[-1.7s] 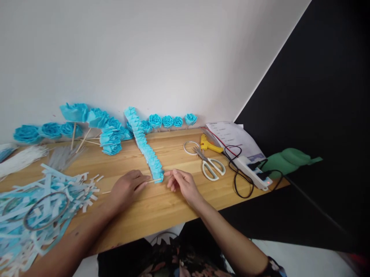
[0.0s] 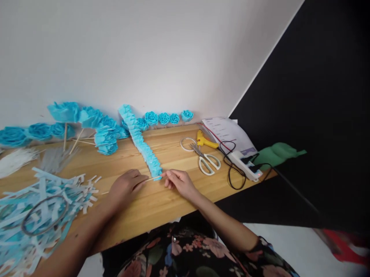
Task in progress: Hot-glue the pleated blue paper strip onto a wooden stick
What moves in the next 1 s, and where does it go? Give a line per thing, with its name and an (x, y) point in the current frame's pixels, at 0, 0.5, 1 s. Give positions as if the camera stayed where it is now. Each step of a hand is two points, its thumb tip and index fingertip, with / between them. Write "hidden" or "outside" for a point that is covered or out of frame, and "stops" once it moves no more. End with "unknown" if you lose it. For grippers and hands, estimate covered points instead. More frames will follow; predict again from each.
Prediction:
yellow hot glue gun: (203, 140) (203, 140) (212, 122)
right hand: (167, 172)/(160, 180) (213, 146)/(206, 137) (212, 129)/(207, 125)

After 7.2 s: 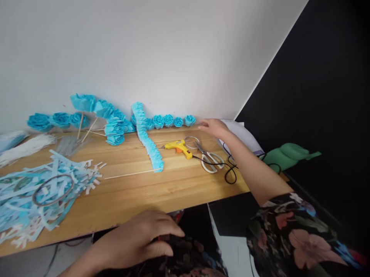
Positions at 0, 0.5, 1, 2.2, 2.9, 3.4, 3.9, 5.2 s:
light blue paper rose on stick: (190, 121) (188, 119) (190, 117) (195, 100) (189, 111) (184, 116) (187, 113) (188, 111)
left hand: (178, 257)/(185, 241) (208, 252)/(207, 236) (207, 234)/(207, 224) (169, 231)/(175, 228) (152, 236)/(161, 225) (152, 212)/(154, 216) (171, 151)/(171, 156) (180, 121)/(180, 119)
right hand: (198, 129)/(198, 125) (188, 122)/(189, 117) (195, 115)/(194, 112) (190, 111)/(189, 113) (189, 119)/(188, 120) (185, 124)/(186, 122) (188, 120)/(187, 121) (184, 121)/(183, 119)

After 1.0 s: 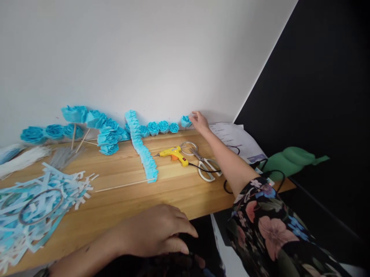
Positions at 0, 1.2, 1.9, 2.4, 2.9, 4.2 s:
light blue paper rose on stick: (186, 122) (190, 105) (185, 116) (180, 121) (183, 118) (183, 115)
left hand: (198, 260)/(201, 244) (154, 256)/(164, 250) (139, 258)/(151, 244) (140, 230)/(145, 232) (163, 160)/(164, 165) (176, 127)/(175, 125)
right hand: (191, 120)/(190, 116) (186, 116)/(185, 118) (185, 124)/(185, 125) (182, 129)/(183, 127) (185, 125)/(184, 125) (180, 126)/(180, 124)

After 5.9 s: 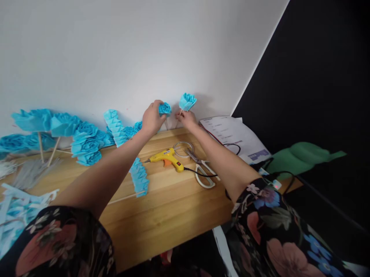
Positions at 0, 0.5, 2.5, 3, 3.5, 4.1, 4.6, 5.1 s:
pleated blue paper strip: (135, 165) (135, 165) hidden (121, 156) (94, 170) (94, 179) (86, 177) (88, 172)
light blue paper rose on stick: (187, 102) (184, 108) (171, 114) stops
small blue paper rose on stick: (165, 109) (166, 114) (155, 119) stops
blue paper rose on stick: hidden hidden hidden hidden (113, 132) (112, 131) (99, 103) (106, 112)
right hand: (177, 116)/(174, 115) (176, 122)/(176, 123) (142, 158)/(139, 160) (154, 139)/(150, 140) (136, 135)/(131, 133) (117, 131)/(118, 125) (102, 99)/(110, 101) (111, 107)/(115, 106)

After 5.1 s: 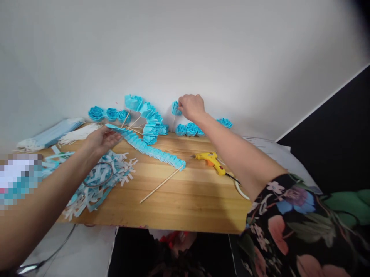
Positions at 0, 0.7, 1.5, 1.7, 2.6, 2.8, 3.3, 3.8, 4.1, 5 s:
pleated blue paper strip: (146, 149) (142, 150) (136, 151) (138, 151) (154, 150) (174, 153) (180, 160) (175, 159) (176, 156) (178, 157)
wooden stick: (161, 185) (161, 185) (161, 185) (161, 185) (166, 199) (175, 210) (170, 198) stops
blue paper rose on stick: (177, 109) (177, 111) (179, 121) stops
right hand: (180, 105)/(180, 106) (181, 108)/(181, 108) (185, 116)/(182, 116) (183, 116)/(181, 118) (193, 173)/(195, 176) (206, 185)/(210, 191) (186, 126)/(183, 124) (172, 123)/(176, 127) (170, 117)/(170, 119) (194, 127)/(190, 127)

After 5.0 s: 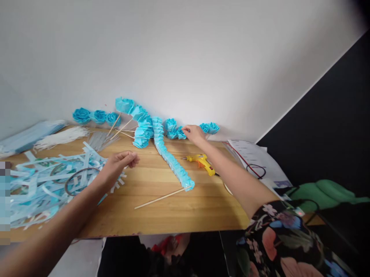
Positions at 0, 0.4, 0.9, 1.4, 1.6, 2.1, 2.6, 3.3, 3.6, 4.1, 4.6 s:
blue paper rose on stick: (172, 134) (172, 134) (171, 132) (177, 118) (178, 120) (177, 122) (179, 122) (175, 122) (176, 121) (181, 121) (181, 120)
blue paper rose on stick: (181, 133) (181, 133) (181, 133) (181, 133) (181, 133) (181, 133) (181, 133) (181, 132) (185, 117) (187, 117) (189, 120)
left hand: (140, 154)/(137, 162) (167, 134)/(167, 141) (168, 120)/(168, 125) (160, 118)/(159, 120) (160, 120)/(159, 123) (171, 119)/(169, 121) (175, 123)/(176, 119) (169, 120)/(169, 121) (169, 122)/(169, 121) (178, 124)/(180, 119) (178, 123)/(180, 120)
right hand: (185, 131)/(181, 131) (179, 135)/(176, 133) (172, 137)/(172, 133) (179, 119)/(177, 119) (180, 121)/(179, 121) (180, 123)/(178, 123) (180, 121)/(178, 121) (183, 131)/(180, 133) (188, 120)/(183, 120) (188, 121)/(185, 121) (193, 132)/(192, 127)

